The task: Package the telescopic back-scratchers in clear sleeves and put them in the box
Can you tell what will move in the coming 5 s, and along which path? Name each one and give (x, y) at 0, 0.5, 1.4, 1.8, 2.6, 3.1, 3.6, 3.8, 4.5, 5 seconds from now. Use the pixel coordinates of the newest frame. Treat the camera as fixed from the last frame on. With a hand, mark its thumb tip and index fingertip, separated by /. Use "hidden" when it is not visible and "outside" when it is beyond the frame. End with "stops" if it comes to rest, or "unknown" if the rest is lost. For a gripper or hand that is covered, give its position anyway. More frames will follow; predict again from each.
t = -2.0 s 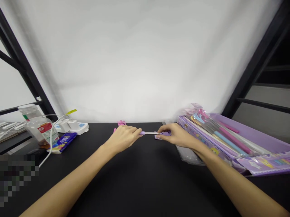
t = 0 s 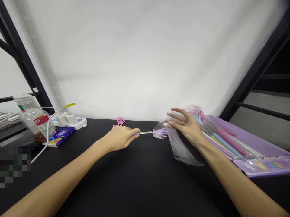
purple telescopic back-scratcher: (142, 133) (141, 131) (146, 129) (145, 131) (143, 133) (145, 129) (147, 135) (147, 136) (144, 133) (144, 118)
clear plastic sleeve: (176, 141) (177, 141) (170, 127) (167, 127) (163, 123) (164, 121) (165, 126) (165, 126) (162, 118) (133, 107)
left hand: (137, 135)/(138, 135) (136, 134)/(136, 132) (142, 133)/(142, 131) (144, 136)/(142, 123) (146, 136)/(143, 125) (148, 134)/(149, 135) (151, 140)/(152, 134) (151, 140)/(153, 132) (150, 135)/(146, 138) (140, 127)/(136, 136)
right hand: (170, 122)/(172, 110) (171, 117)/(173, 109) (162, 123)/(162, 113) (159, 125)/(160, 113) (162, 125)/(161, 113) (167, 121)/(171, 107) (163, 120)/(159, 123) (160, 123)/(156, 125) (155, 126)/(152, 128) (151, 110)/(151, 111)

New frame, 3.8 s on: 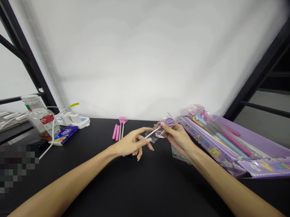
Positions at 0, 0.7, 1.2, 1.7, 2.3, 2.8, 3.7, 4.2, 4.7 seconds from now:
purple telescopic back-scratcher: (150, 135) (146, 132) (146, 118) (155, 116) (156, 115) (160, 119) (157, 125) stops
clear plastic sleeve: (168, 125) (163, 119) (160, 108) (158, 115) (158, 117) (162, 121) (162, 117) stops
left hand: (153, 139)/(155, 131) (152, 134)/(148, 137) (142, 126)/(138, 135) (147, 134)/(142, 139) (150, 139)/(147, 144) (150, 143)/(148, 146) (150, 154)/(150, 148) (150, 153)/(150, 147) (155, 154)/(153, 143)
right hand: (162, 123)/(158, 125) (157, 126)/(154, 127) (153, 109)/(153, 111) (154, 117)/(154, 117) (153, 119)/(152, 117) (162, 113)/(159, 112) (156, 115)/(156, 122) (155, 118)/(155, 123) (155, 118)/(153, 122)

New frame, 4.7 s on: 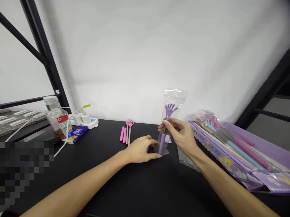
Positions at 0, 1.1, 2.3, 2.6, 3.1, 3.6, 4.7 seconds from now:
purple telescopic back-scratcher: (165, 128) (170, 129) (169, 126) (167, 133) (159, 164) (158, 179) (157, 183)
clear plastic sleeve: (168, 122) (170, 132) (172, 122) (164, 138) (156, 166) (157, 174) (156, 179)
small pink label card: (168, 139) (168, 139) (168, 139) (168, 139) (168, 139) (166, 139) (158, 132)
left hand: (162, 158)/(160, 147) (159, 165)/(162, 152) (157, 133)/(152, 138) (155, 132)/(154, 130) (150, 130)/(147, 124) (155, 147)/(153, 129) (158, 150)/(157, 126)
right hand: (164, 122)/(161, 125) (170, 123)/(170, 118) (164, 126)/(167, 112) (162, 134)/(159, 124) (157, 163)/(154, 160) (164, 142)/(163, 135) (160, 130)/(160, 131)

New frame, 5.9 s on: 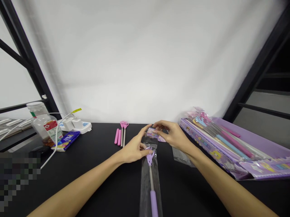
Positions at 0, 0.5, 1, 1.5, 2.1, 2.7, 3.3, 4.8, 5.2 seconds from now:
purple telescopic back-scratcher: (152, 186) (152, 187) (152, 186) (151, 186) (152, 186) (153, 186) (168, 148) hidden hidden
clear plastic sleeve: (150, 180) (149, 181) (149, 181) (149, 181) (150, 181) (151, 181) (171, 153) hidden hidden
small pink label card: (153, 133) (154, 134) (153, 133) (153, 135) (152, 138) (151, 137) (140, 120) hidden hidden
left hand: (154, 152)/(151, 124) (154, 152)/(151, 125) (154, 151)/(151, 124) (155, 149)/(152, 124) (155, 149)/(149, 122) (154, 148)/(147, 121) (145, 125)/(140, 112) (160, 125)/(161, 127) (119, 131)/(118, 131)
right hand: (154, 131)/(153, 129) (155, 132)/(154, 131) (156, 130)/(151, 129) (153, 136)/(149, 125) (153, 134)/(153, 130) (153, 131)/(154, 128) (149, 136)/(156, 136) (172, 121)/(174, 122) (131, 136)/(132, 134)

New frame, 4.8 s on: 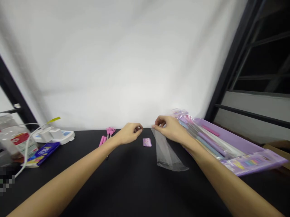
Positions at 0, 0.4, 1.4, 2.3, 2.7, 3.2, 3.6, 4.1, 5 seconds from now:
pink claw on telescopic metal rod: (111, 138) (111, 138) (141, 128) (148, 130) (148, 130) (138, 135) (133, 140) (132, 129) (120, 128)
pink handle grip: (101, 141) (101, 141) (105, 134) (118, 140) (122, 141) (116, 142) (117, 146) (92, 138) (45, 127)
left hand: (143, 130)/(144, 132) (103, 139)/(102, 139) (104, 139)/(111, 130) (122, 142)/(128, 137) (128, 141)/(132, 141) (125, 140)/(123, 149) (127, 144)/(129, 144) (119, 135)/(118, 135) (106, 126)/(105, 126)
right hand: (153, 126)/(156, 127) (115, 144)/(116, 141) (135, 129)/(138, 130) (138, 134)/(138, 132) (136, 135)/(135, 130) (141, 135)/(141, 134) (135, 141)/(136, 139) (150, 125)/(154, 116) (155, 129)/(164, 132)

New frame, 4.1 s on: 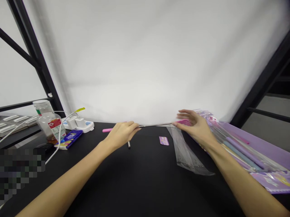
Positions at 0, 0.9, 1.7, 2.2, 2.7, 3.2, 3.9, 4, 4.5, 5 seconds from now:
pink claw on telescopic metal rod: (153, 125) (139, 123) (152, 130) (159, 135) (148, 131) (135, 123) (133, 123) (134, 124) (143, 124) (163, 128)
pink handle grip: (116, 130) (78, 114) (119, 127) (144, 135) (107, 130) (74, 107) (68, 109) (71, 112) (95, 116) (138, 124)
left hand: (140, 129)/(137, 130) (126, 120)/(125, 120) (140, 132)/(139, 128) (148, 136)/(146, 135) (142, 131)/(147, 125) (136, 121)/(138, 121) (137, 123)/(138, 124) (136, 123)/(136, 125) (139, 128)/(145, 121) (135, 125)/(139, 122)
right hand: (174, 123)/(177, 114) (176, 128)/(186, 132) (177, 132)/(180, 136) (166, 138)/(169, 141) (166, 133)/(173, 137) (169, 131)/(175, 138) (179, 131)/(184, 137) (180, 131)/(185, 137) (176, 131)/(179, 136) (176, 131)/(179, 137)

